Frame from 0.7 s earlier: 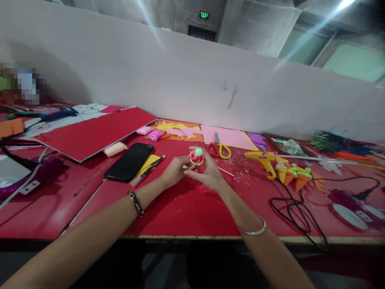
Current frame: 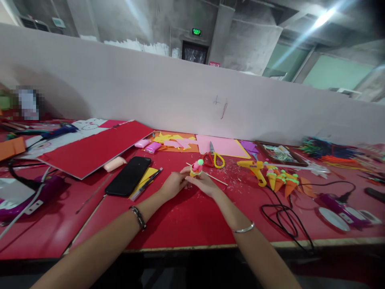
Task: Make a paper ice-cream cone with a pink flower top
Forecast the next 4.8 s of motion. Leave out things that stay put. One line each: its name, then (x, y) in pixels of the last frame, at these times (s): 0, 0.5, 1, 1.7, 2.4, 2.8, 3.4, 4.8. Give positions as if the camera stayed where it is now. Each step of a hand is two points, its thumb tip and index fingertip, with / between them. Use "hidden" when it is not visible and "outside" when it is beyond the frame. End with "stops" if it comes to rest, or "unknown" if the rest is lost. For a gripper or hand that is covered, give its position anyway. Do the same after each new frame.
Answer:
yellow paper ice-cream cone with pink top: (196, 168) (194, 169) (199, 163) (211, 175) (190, 190) (186, 179) (191, 170) (187, 167)
left hand: (190, 180)/(192, 184) (190, 179)/(191, 181) (193, 183)/(193, 181) (197, 193)/(195, 181) (193, 191)/(193, 187) unknown
right hand: (187, 177)/(181, 172) (188, 179)/(181, 173) (194, 174)/(187, 174) (216, 188)/(213, 193) (189, 193)/(182, 188) (188, 191)/(185, 193) (188, 187)/(186, 199) (191, 184)/(189, 191)

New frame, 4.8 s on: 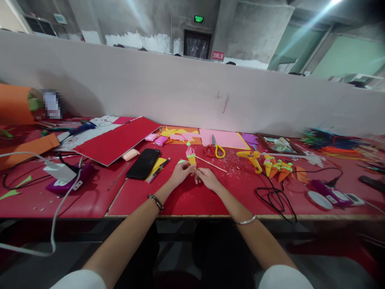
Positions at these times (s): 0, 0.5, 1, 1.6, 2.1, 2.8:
yellow paper ice-cream cone with pink top: (191, 157) (190, 157) (190, 156) (189, 157) (190, 157) (233, 164)
right hand: (195, 170)/(193, 176) (195, 171)/(193, 178) (194, 172)/(191, 177) (194, 173)/(192, 179) (193, 174)/(191, 179) (228, 180)/(222, 184)

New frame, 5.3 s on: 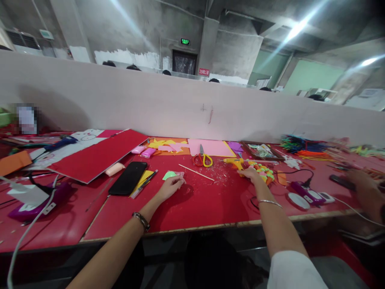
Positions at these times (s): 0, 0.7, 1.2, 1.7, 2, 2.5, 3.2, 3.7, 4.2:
yellow paper ice-cream cone with pink top: (260, 172) (261, 180) stops
red and yellow scissors: (203, 157) (203, 157) (203, 157) (202, 155) (194, 151) (163, 160) (166, 161) stops
large yellow paper sheet: (230, 149) (230, 149) (230, 149) (230, 149) (230, 149) (230, 149) (230, 149) (230, 149) (215, 151)
left hand: (184, 180)/(185, 185) (185, 183)/(186, 188) (189, 191)/(188, 192) (185, 183)/(187, 182) (180, 170)/(179, 164) (173, 176)/(175, 165) (176, 176)/(178, 167) stops
right hand: (238, 169)/(242, 174) (245, 178)/(251, 177) (208, 164)/(212, 164) (204, 162)/(207, 162) (194, 165)/(196, 164) (191, 156)/(195, 152) (196, 156)/(199, 153) (202, 152)/(201, 155) (203, 152)/(203, 151)

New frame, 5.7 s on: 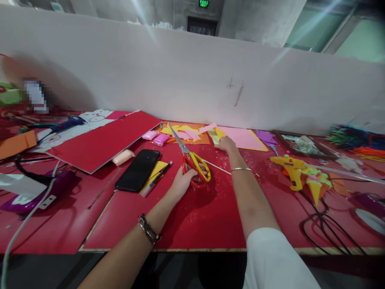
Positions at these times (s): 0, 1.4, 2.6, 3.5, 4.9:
red and yellow scissors: (189, 157) (190, 157) (174, 147) (207, 190) hidden
large yellow paper sheet: hidden (237, 140) (232, 132) (207, 212) (203, 202)
left hand: (199, 172)/(202, 165) (201, 171)/(202, 165) (179, 168)/(180, 154) (205, 200)/(213, 191) (196, 212)/(203, 201)

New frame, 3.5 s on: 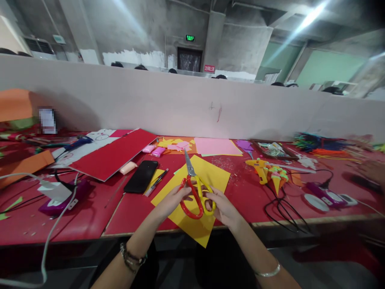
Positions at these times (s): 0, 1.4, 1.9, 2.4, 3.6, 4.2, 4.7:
red and yellow scissors: (194, 185) hidden (212, 149) stops
large yellow paper sheet: (194, 197) (193, 197) (198, 196) (191, 187) (191, 178) (188, 188) (189, 185)
left hand: (191, 188)/(198, 184) (188, 204)/(194, 196) (194, 226)/(199, 199) (176, 212)/(184, 202) (182, 170)/(182, 168) (181, 174)/(171, 158) (178, 174)/(179, 169)

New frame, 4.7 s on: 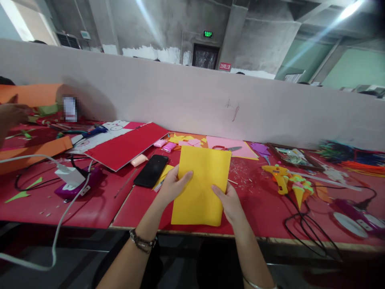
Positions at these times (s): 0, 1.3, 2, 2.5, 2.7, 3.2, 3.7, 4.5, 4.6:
large yellow paper sheet: (202, 185) (201, 183) (200, 185) (201, 185) (201, 186) (201, 186) (202, 185) (199, 184) (195, 181)
left hand: (192, 172)/(192, 167) (189, 171)/(191, 171) (189, 170)/(188, 174) (188, 169)/(183, 181) (186, 167)/(182, 180) (188, 168)/(184, 180) (189, 169)/(185, 179) (191, 170)/(181, 182) (189, 166)/(179, 177)
right hand: (212, 185)/(212, 177) (214, 182)/(213, 177) (215, 182)/(213, 179) (216, 182)/(213, 179) (217, 182)/(213, 179) (218, 182)/(214, 179) (218, 181)/(215, 180) (216, 179)/(213, 175) (223, 179)/(226, 167)

